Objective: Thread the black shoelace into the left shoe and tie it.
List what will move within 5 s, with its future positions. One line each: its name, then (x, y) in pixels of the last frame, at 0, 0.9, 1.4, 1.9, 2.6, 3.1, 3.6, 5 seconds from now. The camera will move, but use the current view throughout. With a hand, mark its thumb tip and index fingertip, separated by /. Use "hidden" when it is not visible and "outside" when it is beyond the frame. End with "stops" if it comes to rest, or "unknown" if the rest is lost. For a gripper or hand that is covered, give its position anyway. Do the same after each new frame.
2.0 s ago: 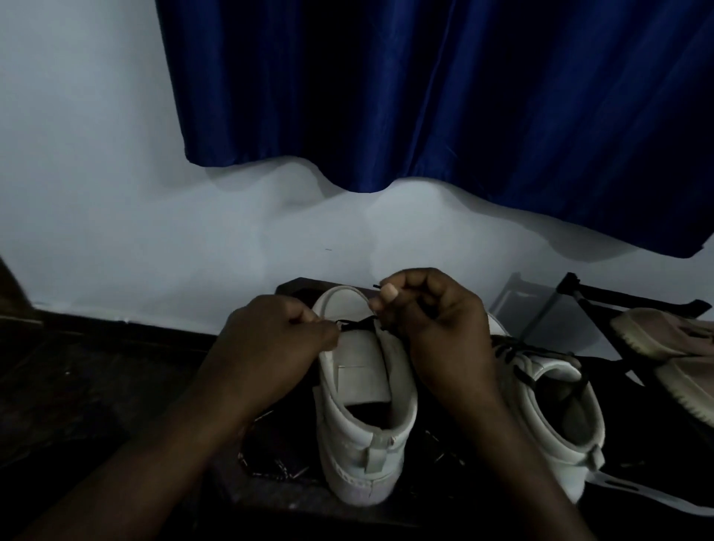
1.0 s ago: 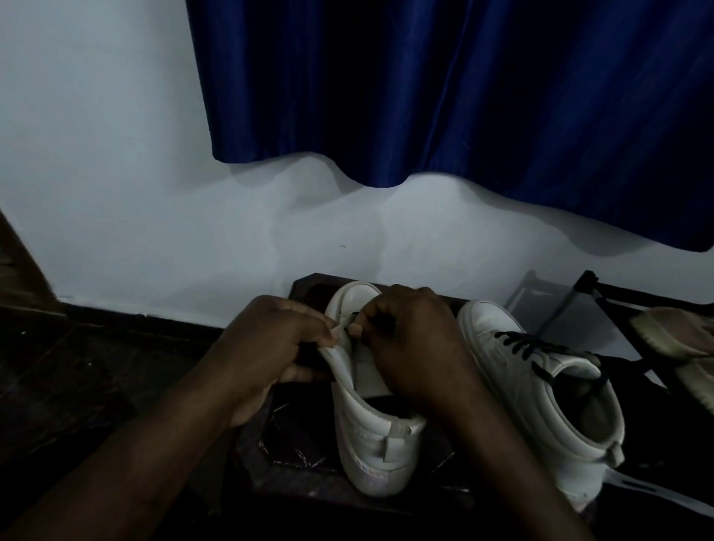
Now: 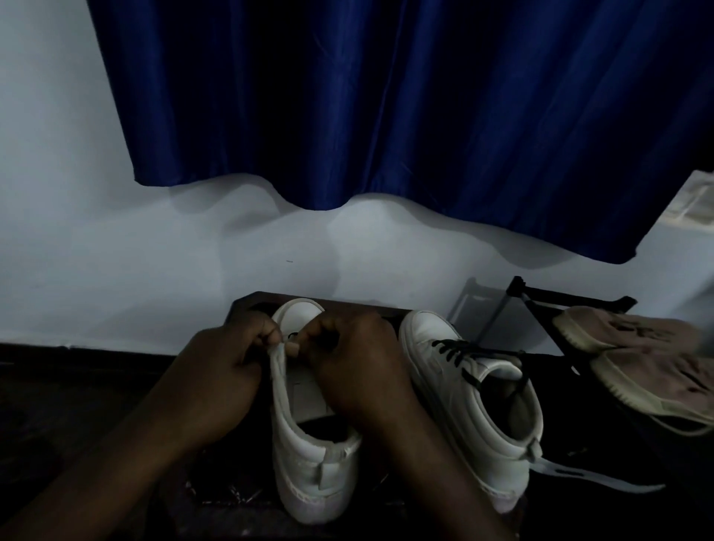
black shoelace: (293, 337) (294, 338) (294, 338) (292, 341) (295, 343) (287, 347) (280, 342) (320, 315)
left hand: (260, 356)/(285, 356) (250, 370)/(263, 369) (267, 370)/(290, 345) (262, 362)/(280, 345) (273, 369)/(281, 356) (216, 414)/(217, 419) (253, 339)/(251, 347) (281, 299)/(274, 295)
right hand: (293, 342)/(296, 344) (300, 345)/(294, 343) (307, 352)/(296, 342) (309, 348)/(304, 341) (325, 354)/(302, 334) (329, 354)/(305, 333) (310, 339)/(305, 329) (361, 281)/(352, 293)

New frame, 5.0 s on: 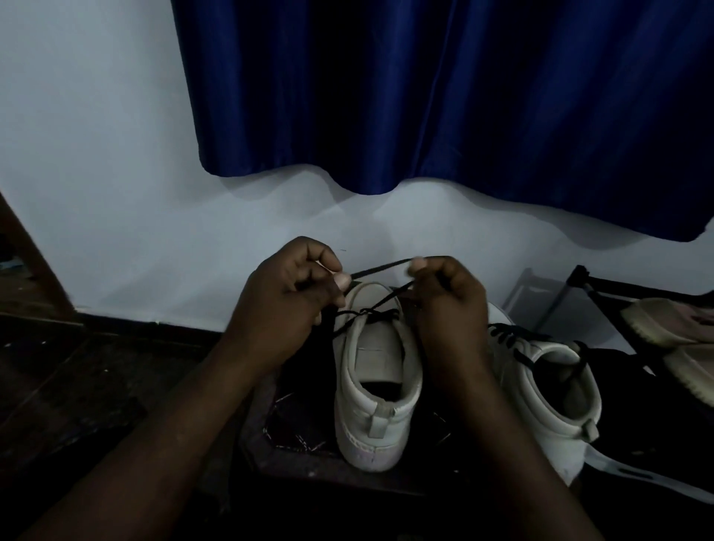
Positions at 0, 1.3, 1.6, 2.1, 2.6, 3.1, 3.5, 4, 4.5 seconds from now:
black shoelace: (377, 292) (375, 304) (384, 305) (401, 312) (380, 304) (385, 305) (390, 311) (404, 316) (404, 316)
left hand: (342, 276)/(336, 272) (368, 267)/(377, 288) (384, 277)/(392, 286) (404, 305)/(404, 303) (399, 308)/(400, 308) (401, 311)/(403, 312) (401, 315)/(402, 318) (403, 306)/(403, 315) (402, 302)/(403, 314)
right hand: (415, 262)/(406, 273) (378, 325)/(393, 309) (400, 326)/(405, 322) (421, 333)/(411, 327) (427, 339)/(416, 331) (428, 335)/(415, 329) (429, 337)/(414, 330) (421, 325)/(411, 329) (418, 331)/(412, 328)

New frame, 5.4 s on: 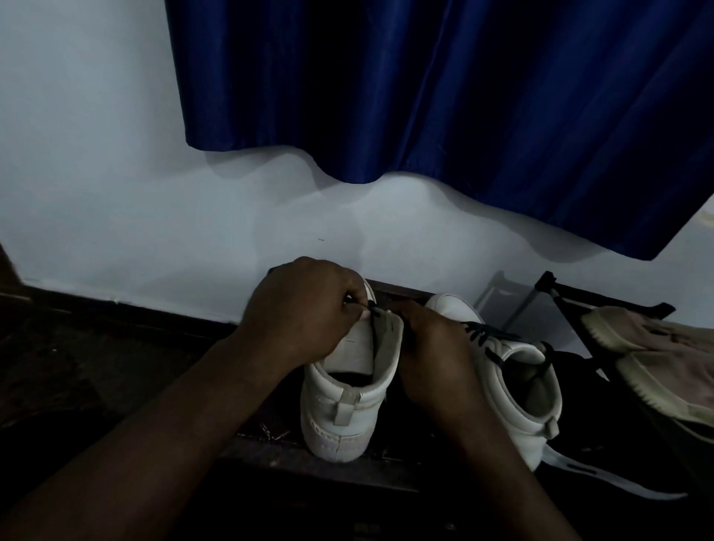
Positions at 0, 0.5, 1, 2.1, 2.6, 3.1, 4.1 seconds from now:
black shoelace: (375, 308) (408, 296) (380, 308) (379, 308) (389, 306) (379, 306) (364, 307)
left hand: (368, 301)/(364, 300) (375, 303)/(373, 303) (371, 299)/(373, 298) (365, 292)/(368, 290) (366, 297)/(371, 289) (368, 296)/(370, 284) (350, 301)/(328, 305)
right hand: (386, 321)/(380, 321) (435, 292)/(437, 288) (399, 305)/(391, 323) (400, 307)/(402, 344) (433, 274)/(414, 287) (387, 305)/(395, 342) (404, 289)/(401, 290)

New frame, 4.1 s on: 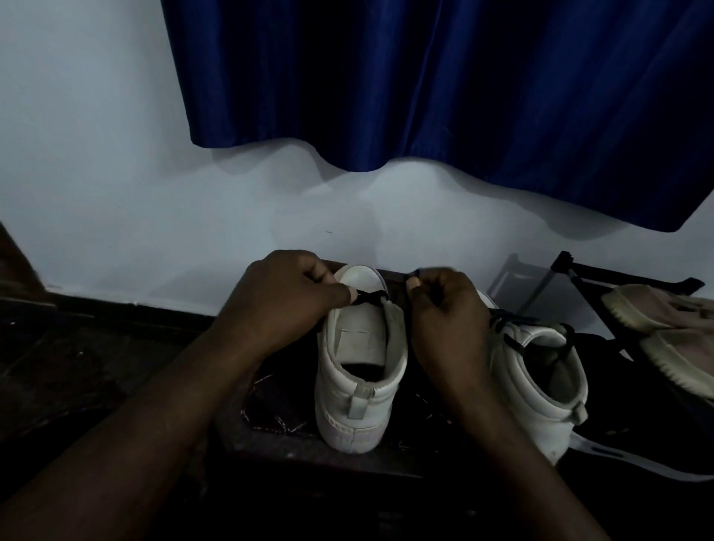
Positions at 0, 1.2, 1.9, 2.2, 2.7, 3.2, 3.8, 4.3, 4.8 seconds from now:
black shoelace: (373, 297) (365, 294) (361, 298) (363, 298) (361, 298) (350, 298) (341, 300) (346, 297) (337, 297)
left hand: (358, 292)/(335, 296) (331, 288)/(323, 305) (336, 286)/(330, 305) (324, 280)/(328, 300) (313, 301)/(334, 309) (318, 301)/(328, 296) (266, 328)/(252, 332) (319, 312)/(331, 309) (293, 320)/(303, 303)
right hand: (412, 277)/(409, 278) (351, 297)/(349, 293) (346, 301)/(344, 306) (344, 299)/(346, 306) (343, 306)/(350, 289) (354, 307)/(348, 286) (356, 306)/(350, 288) stops

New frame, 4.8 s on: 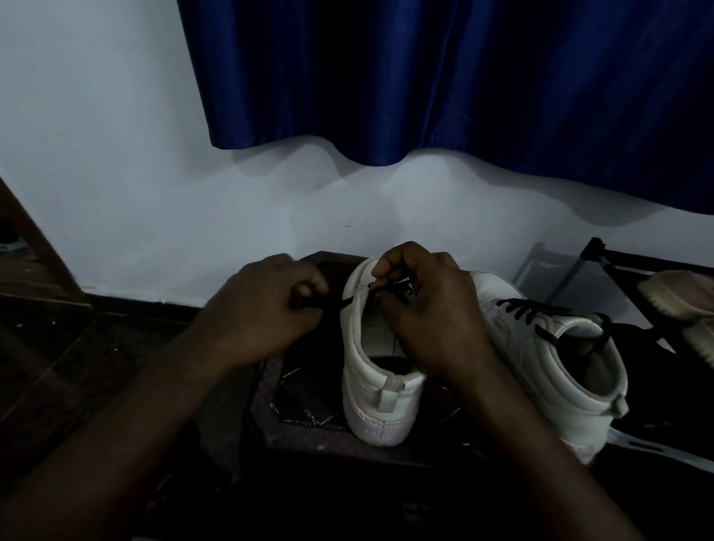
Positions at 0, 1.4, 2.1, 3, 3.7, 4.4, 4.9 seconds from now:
black shoelace: (361, 291) (372, 292) (374, 289) (369, 290) (353, 289) (364, 276) (376, 285)
left hand: (318, 315)/(327, 298) (331, 325)/(350, 327) (353, 294)/(354, 299) (347, 254)/(340, 270) (350, 240)/(369, 230) (289, 255)/(290, 236) (354, 259)/(373, 249)
right hand: (384, 296)/(377, 277) (392, 306)/(387, 280) (385, 280)/(393, 279) (402, 282)/(395, 279) (358, 284)/(362, 243) (380, 259)/(384, 296) (392, 275)/(384, 222)

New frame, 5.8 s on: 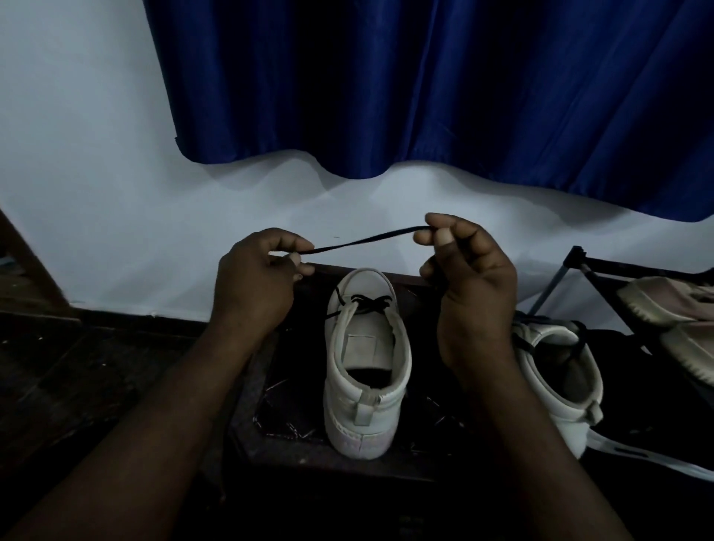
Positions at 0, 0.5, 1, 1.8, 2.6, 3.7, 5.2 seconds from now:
black shoelace: (366, 240) (374, 301) (364, 269) (380, 304) (394, 307) (402, 311) (423, 308)
left hand: (290, 254)/(309, 247) (368, 280)/(379, 250) (331, 270)/(347, 239) (375, 278)/(384, 274) (387, 298)/(389, 300) (394, 303)/(397, 310) (397, 307)/(391, 314)
right hand: (440, 235)/(430, 224) (378, 269)/(368, 265) (392, 272)/(388, 260) (385, 290)/(400, 298) (418, 329)/(411, 324) (417, 330)/(416, 329) (448, 303)/(444, 306)

